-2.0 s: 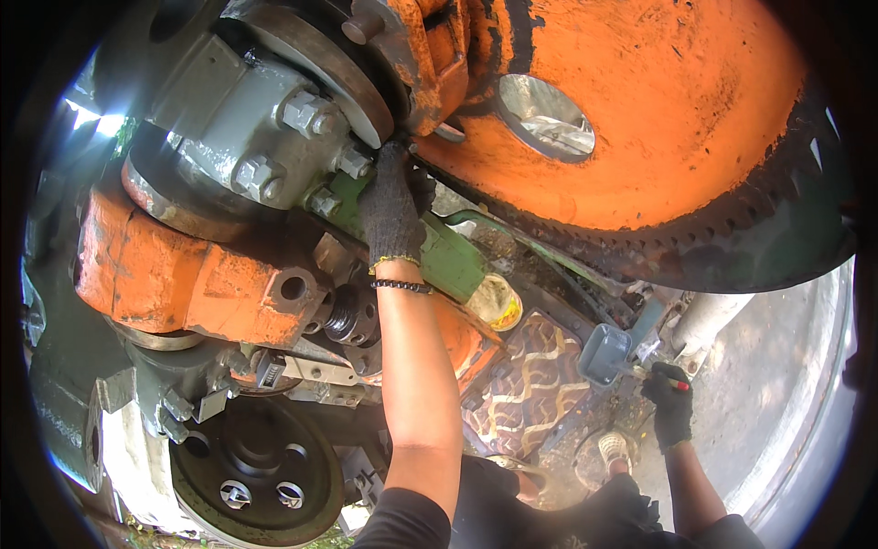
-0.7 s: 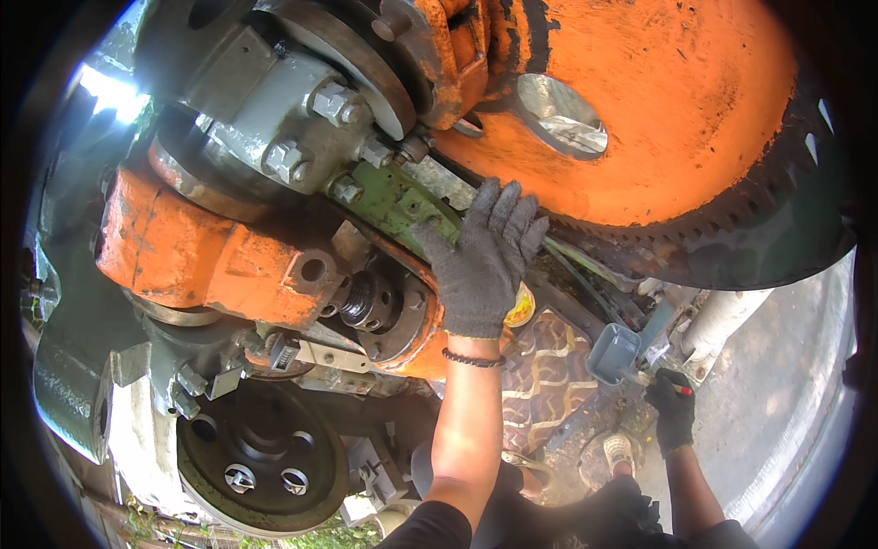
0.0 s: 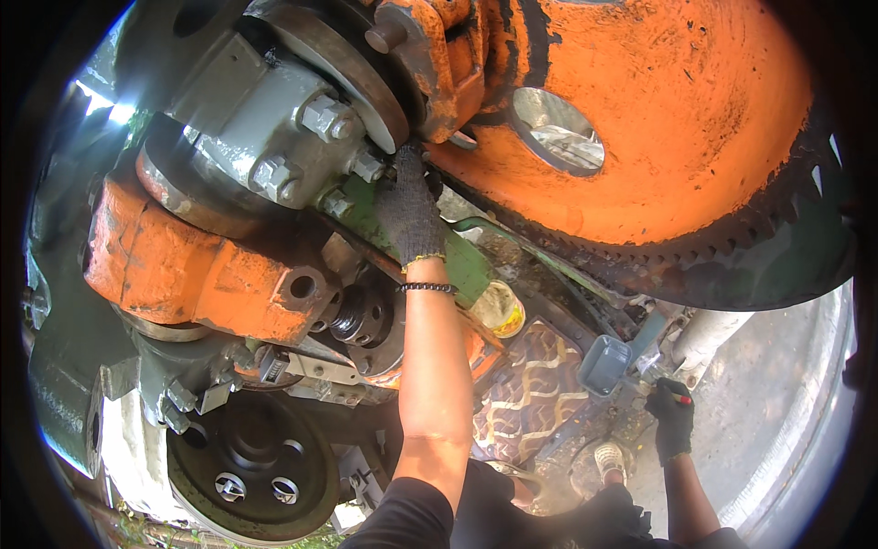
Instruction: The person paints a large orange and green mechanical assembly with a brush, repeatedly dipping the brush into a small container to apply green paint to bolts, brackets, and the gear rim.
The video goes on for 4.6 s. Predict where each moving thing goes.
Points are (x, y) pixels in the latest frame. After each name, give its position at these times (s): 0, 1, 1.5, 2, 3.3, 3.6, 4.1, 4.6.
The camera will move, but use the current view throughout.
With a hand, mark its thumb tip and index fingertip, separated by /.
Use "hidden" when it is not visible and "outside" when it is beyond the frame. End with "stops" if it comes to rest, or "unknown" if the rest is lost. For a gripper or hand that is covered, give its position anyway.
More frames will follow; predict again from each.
wooden paintbrush with red tip: (661, 393) (665, 395) (661, 396) (668, 401) (617, 362) (606, 360) (641, 367) (648, 379)
left hand: (409, 142)/(424, 168) (417, 162)/(419, 155) (413, 160)/(419, 160) (418, 164)/(419, 161) (571, 477)/(563, 476) (586, 479)/(582, 475) (582, 473)/(577, 467) (560, 469)/(565, 455)
right hand: (662, 386)/(659, 381) (662, 390)/(662, 382) (660, 390)/(658, 384) (667, 396)/(665, 389) (609, 357)/(613, 354) (597, 360)/(601, 359) (638, 373)/(644, 365) (638, 380)/(639, 373)

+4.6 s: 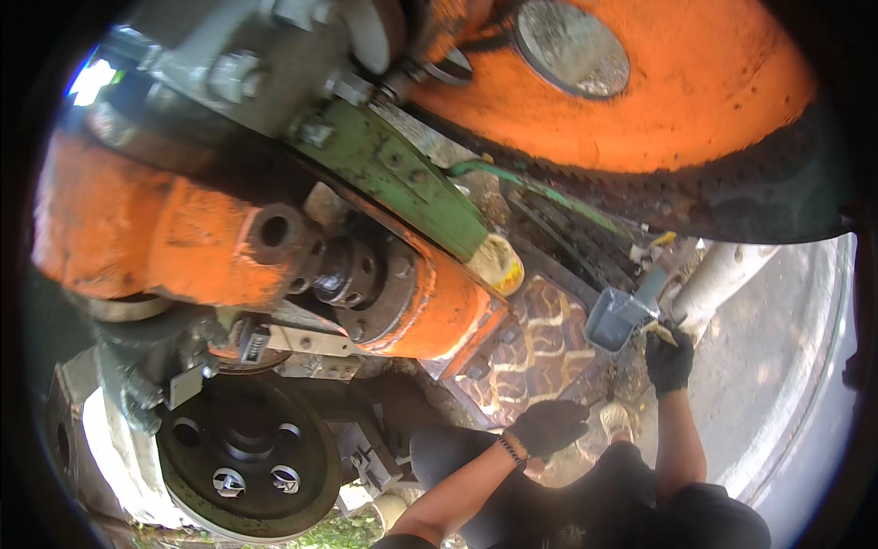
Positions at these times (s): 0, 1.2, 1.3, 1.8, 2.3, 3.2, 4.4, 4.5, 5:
wooden paintbrush with red tip: (661, 332) (401, 147) (403, 129) (402, 134) (405, 151) (455, 216) (518, 189) (504, 137) (436, 157)
left hand: (580, 433)/(583, 418) (436, 473)/(426, 463) (434, 474)/(423, 464) (438, 472)/(428, 462) (439, 475)/(428, 465) (478, 453)/(472, 442) (608, 392)/(608, 384) (601, 389)/(602, 379) (599, 385)/(593, 380)
right hand: (651, 333)/(651, 326) (428, 139)/(417, 129) (391, 144)/(408, 115) (386, 148)/(407, 122) (395, 159)/(410, 138) (466, 228)/(460, 199) (518, 223)/(504, 204) (512, 188)/(490, 158) (442, 171)/(403, 140)

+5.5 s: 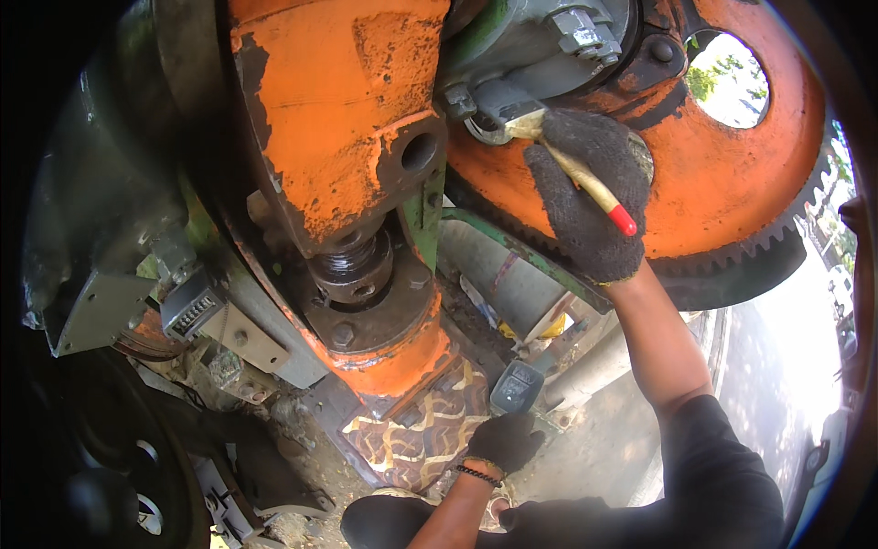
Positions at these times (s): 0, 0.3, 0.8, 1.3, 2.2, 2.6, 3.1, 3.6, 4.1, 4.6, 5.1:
wooden paintbrush with red tip: (546, 145) (552, 146) (526, 198) (505, 186) (505, 189) (507, 215) (535, 187) (576, 162) (594, 132) (592, 169) (577, 117)
right hand: (532, 167)/(542, 131) (531, 165)/(540, 129) (526, 228)/(506, 196) (506, 227)/(480, 195) (491, 207)/(475, 173) (504, 242)/(480, 199) (517, 200)/(513, 169) (557, 166)/(555, 144) (581, 139)/(583, 121) (568, 177)/(570, 155) (541, 123)/(549, 97)

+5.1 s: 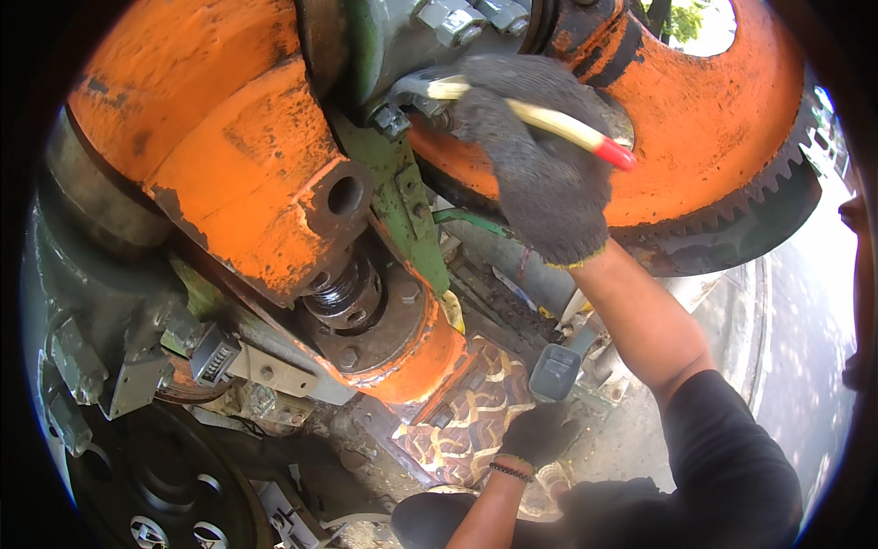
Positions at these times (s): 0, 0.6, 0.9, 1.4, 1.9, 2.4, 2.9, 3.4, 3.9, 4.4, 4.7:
wooden paintbrush with red tip: (501, 104) (527, 168) (522, 146) (498, 185) (455, 195) (456, 213) (453, 194) (489, 187) (500, 128) (514, 120) (473, 187)
right hand: (465, 123)/(463, 94) (482, 173)/(479, 149) (457, 201)/(467, 152) (456, 203)/(451, 166) (432, 203)/(424, 180) (438, 222)/(427, 196) (439, 222)/(428, 196) (468, 210)/(463, 172) (486, 135)/(472, 108) (486, 136)/(488, 115) (463, 212)/(441, 171)

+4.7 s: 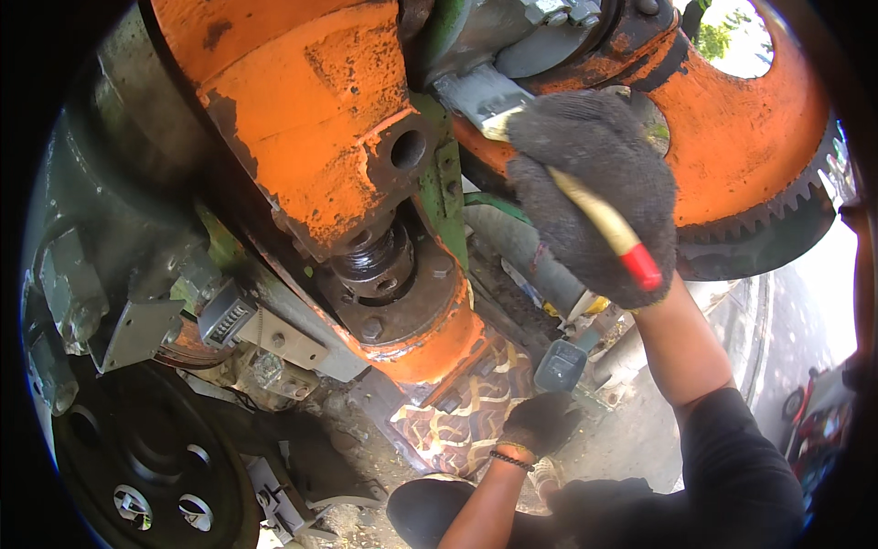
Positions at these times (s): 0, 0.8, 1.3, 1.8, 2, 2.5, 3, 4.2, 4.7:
wooden paintbrush with red tip: (539, 161) (538, 137) (554, 130) (510, 178) (508, 191) (492, 191) (482, 199) (511, 204) (546, 190)
right hand: (524, 184)/(512, 140) (518, 167)/(517, 118) (523, 145)/(518, 107) (516, 227)/(474, 189) (515, 239)/(472, 205) (492, 228)/(459, 197) (481, 235)/(444, 204) (493, 240)/(473, 211) (514, 206)/(499, 173)

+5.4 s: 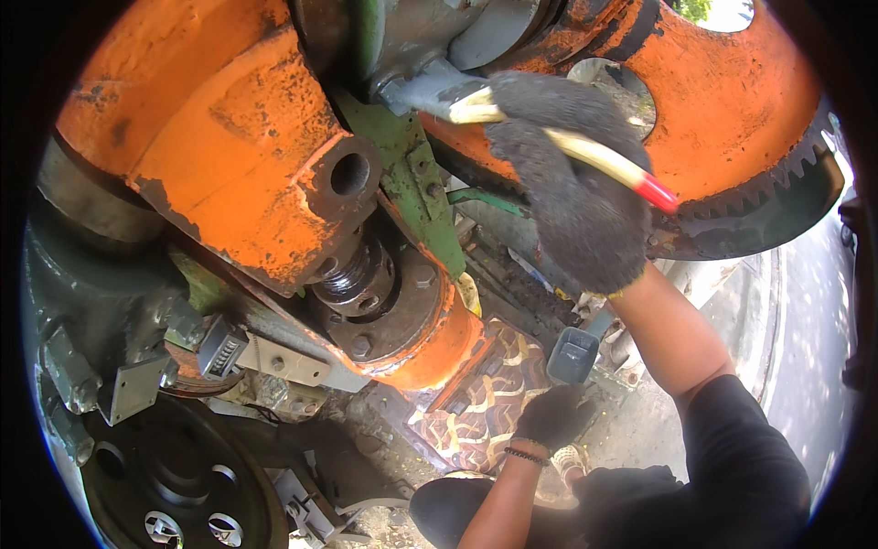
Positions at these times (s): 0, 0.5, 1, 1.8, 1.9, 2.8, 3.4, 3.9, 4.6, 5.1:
wooden paintbrush with red tip: (521, 126) (542, 111) (527, 93) (508, 133) (501, 126) (519, 141) (457, 202) (508, 214) (505, 204) (510, 181)
left hand: (589, 408)/(580, 400) (584, 407)/(574, 400) (585, 405)/(575, 398) (584, 406)/(574, 402) (585, 406)/(575, 402) (591, 407)/(582, 400) (600, 404)/(590, 400) (595, 410)/(584, 403) (597, 439)/(590, 436) (608, 431)/(594, 436)
right hand: (508, 160)/(499, 128) (527, 111)/(514, 91) (527, 87)/(521, 71) (490, 151)/(475, 123) (483, 146)/(469, 118) (501, 146)/(485, 115) (472, 253)/(422, 215) (502, 236)/(474, 201) (480, 228)/(479, 178) (482, 223)/(491, 164)

